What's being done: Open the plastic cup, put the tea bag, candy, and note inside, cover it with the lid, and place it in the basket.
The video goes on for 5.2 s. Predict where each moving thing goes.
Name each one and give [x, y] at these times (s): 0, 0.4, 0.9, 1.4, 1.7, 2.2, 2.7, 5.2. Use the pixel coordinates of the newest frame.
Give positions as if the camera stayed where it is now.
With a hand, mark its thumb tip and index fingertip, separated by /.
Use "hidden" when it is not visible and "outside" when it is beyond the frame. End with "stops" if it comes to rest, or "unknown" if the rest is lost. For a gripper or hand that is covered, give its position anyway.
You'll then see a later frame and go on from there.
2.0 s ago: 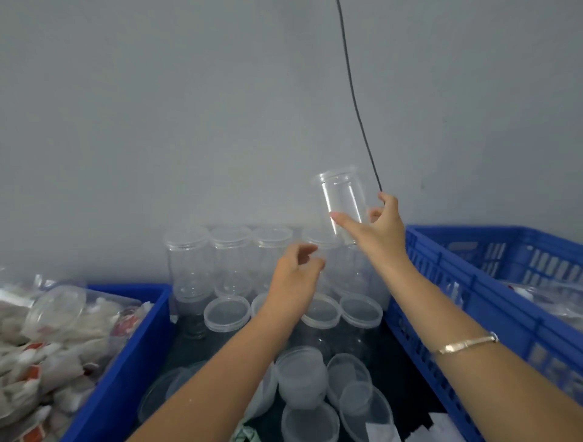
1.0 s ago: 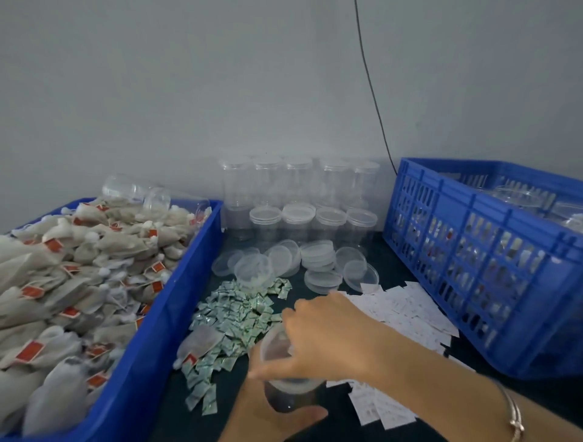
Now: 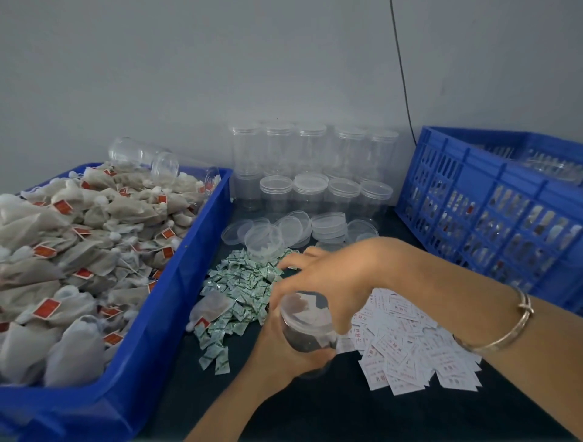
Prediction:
clear plastic cup: [307, 335] [306, 337] [309, 340] [307, 340] [308, 339] [311, 327] [312, 314] [283, 320]
translucent round lid: [310, 312] [308, 310] [310, 308] [309, 311] [309, 308] [339, 208] [327, 217] [327, 217]
left hand: [335, 356]/[304, 295] [336, 356]/[303, 295] [335, 357]/[308, 296] [336, 355]/[303, 294] [334, 353]/[307, 292] [336, 359]/[306, 302] [339, 344]/[303, 289] [166, 257]/[168, 258]
right hand: [337, 344]/[272, 302] [338, 354]/[269, 298] [280, 339]/[284, 275] [327, 362]/[263, 289] [340, 341]/[272, 287] [316, 238]/[326, 189] [348, 227]/[372, 234] [255, 353]/[299, 282]

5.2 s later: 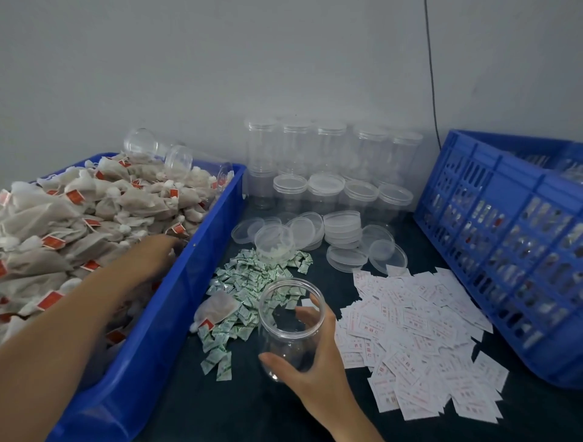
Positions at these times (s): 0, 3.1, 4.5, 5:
tea bag with red tag: hidden [162, 266] [299, 329] [299, 329]
left hand: [174, 253]/[176, 254] [159, 274]/[166, 274] unknown

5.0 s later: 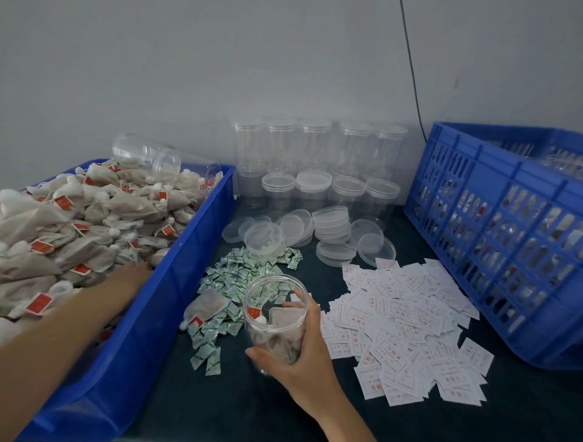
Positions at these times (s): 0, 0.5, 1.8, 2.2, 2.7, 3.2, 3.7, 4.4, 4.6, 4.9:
tea bag with red tag: hidden [154, 247] [281, 324] [282, 324] [281, 324] [282, 324] hidden hidden hidden hidden
tea bag with red tag: hidden hidden hidden [157, 260] [153, 255] [138, 240] [281, 290] [280, 320] [276, 321] [272, 321]
right hand: [242, 356]/[289, 286] [244, 356]/[291, 287] [246, 353]/[287, 289] [245, 352]/[289, 286] [244, 354]/[287, 288] [245, 352]/[287, 287] [245, 352]/[286, 287] [309, 299]/[281, 302] [307, 295]/[296, 297] [279, 304]/[278, 302]

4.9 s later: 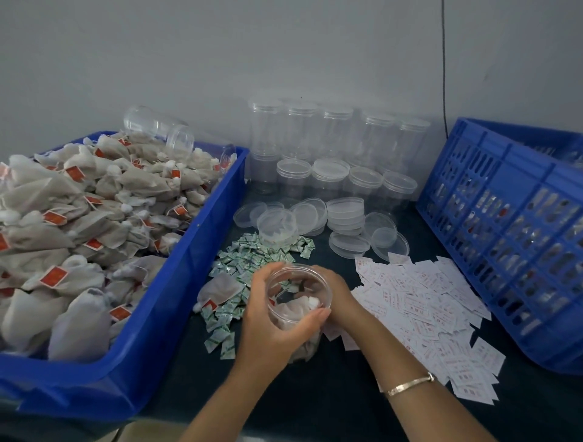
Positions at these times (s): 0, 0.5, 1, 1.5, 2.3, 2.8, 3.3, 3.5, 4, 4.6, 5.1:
clear plastic cup: [297, 313] [298, 312] [298, 312] [298, 310] [298, 312] [299, 312] [314, 307] [393, 269] outside outside outside
small green candy packet: hidden [321, 238] [284, 298] [284, 297] [284, 298] [281, 295] [305, 284] [378, 245] hidden hidden hidden
white paper note: hidden hidden hidden hidden [303, 261] [301, 303] [326, 295] [400, 258] outside outside outside
left hand: [328, 311]/[294, 265] [328, 312]/[292, 262] [327, 313]/[293, 264] [327, 311]/[293, 263] [328, 312]/[292, 264] [329, 312]/[292, 263] [333, 358]/[309, 285] [411, 328]/[393, 262] outside outside [578, 154]/[572, 151]
right hand: [292, 292]/[292, 290] [321, 231]/[320, 234] [330, 278]/[324, 275] [315, 289]/[327, 287] [316, 262]/[319, 257] [330, 260]/[323, 276] [303, 311]/[315, 238] [386, 271]/[382, 198] outside outside outside

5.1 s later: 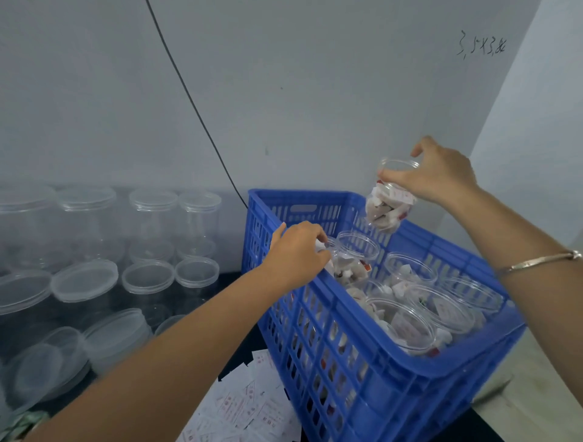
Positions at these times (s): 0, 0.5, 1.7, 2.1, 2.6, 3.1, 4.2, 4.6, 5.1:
clear plastic cup: [390, 196] [305, 220] [304, 232] [302, 230] [307, 229] [320, 232] hidden hidden hidden
white paper note: [396, 194] [307, 221] hidden hidden hidden hidden hidden hidden hidden
left hand: [324, 244]/[323, 238] [266, 230]/[280, 216] [273, 239]/[283, 217] [273, 240]/[282, 217] [272, 242]/[282, 219] [272, 243]/[282, 221] [271, 244]/[283, 221] [270, 246]/[283, 221] [268, 248]/[280, 213]
right hand: [379, 169]/[412, 155] [288, 204]/[313, 197] [318, 227]/[318, 231] [302, 229]/[313, 233] [328, 226]/[324, 229] [336, 236]/[339, 233] [328, 239]/[333, 237] [322, 246]/[331, 245] [319, 224]/[338, 238]

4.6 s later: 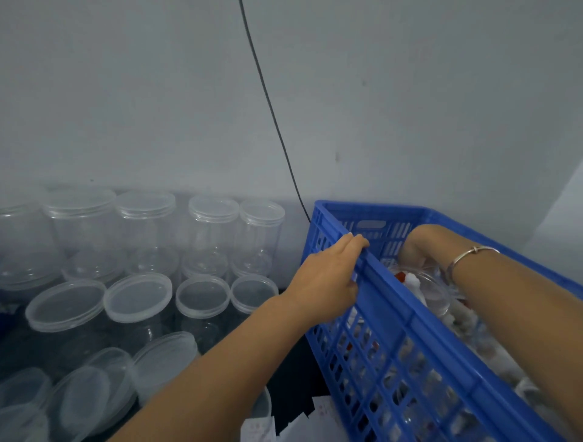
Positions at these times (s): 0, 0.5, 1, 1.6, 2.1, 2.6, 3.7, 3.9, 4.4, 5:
clear plastic cup: [210, 242] [210, 242] [210, 240] [210, 238] [141, 360] outside hidden hidden outside outside
translucent round lid: [213, 209] [213, 209] [213, 206] [213, 202] [132, 295] hidden hidden hidden hidden hidden
left hand: [351, 276]/[368, 246] [349, 279]/[365, 236] [209, 217]/[225, 209] [130, 251]/[138, 231] [164, 401]/[121, 294] outside unknown
right hand: [402, 274]/[409, 273] [400, 248]/[423, 267] [256, 206]/[263, 206] [191, 215]/[230, 195] [80, 356]/[151, 262] unknown

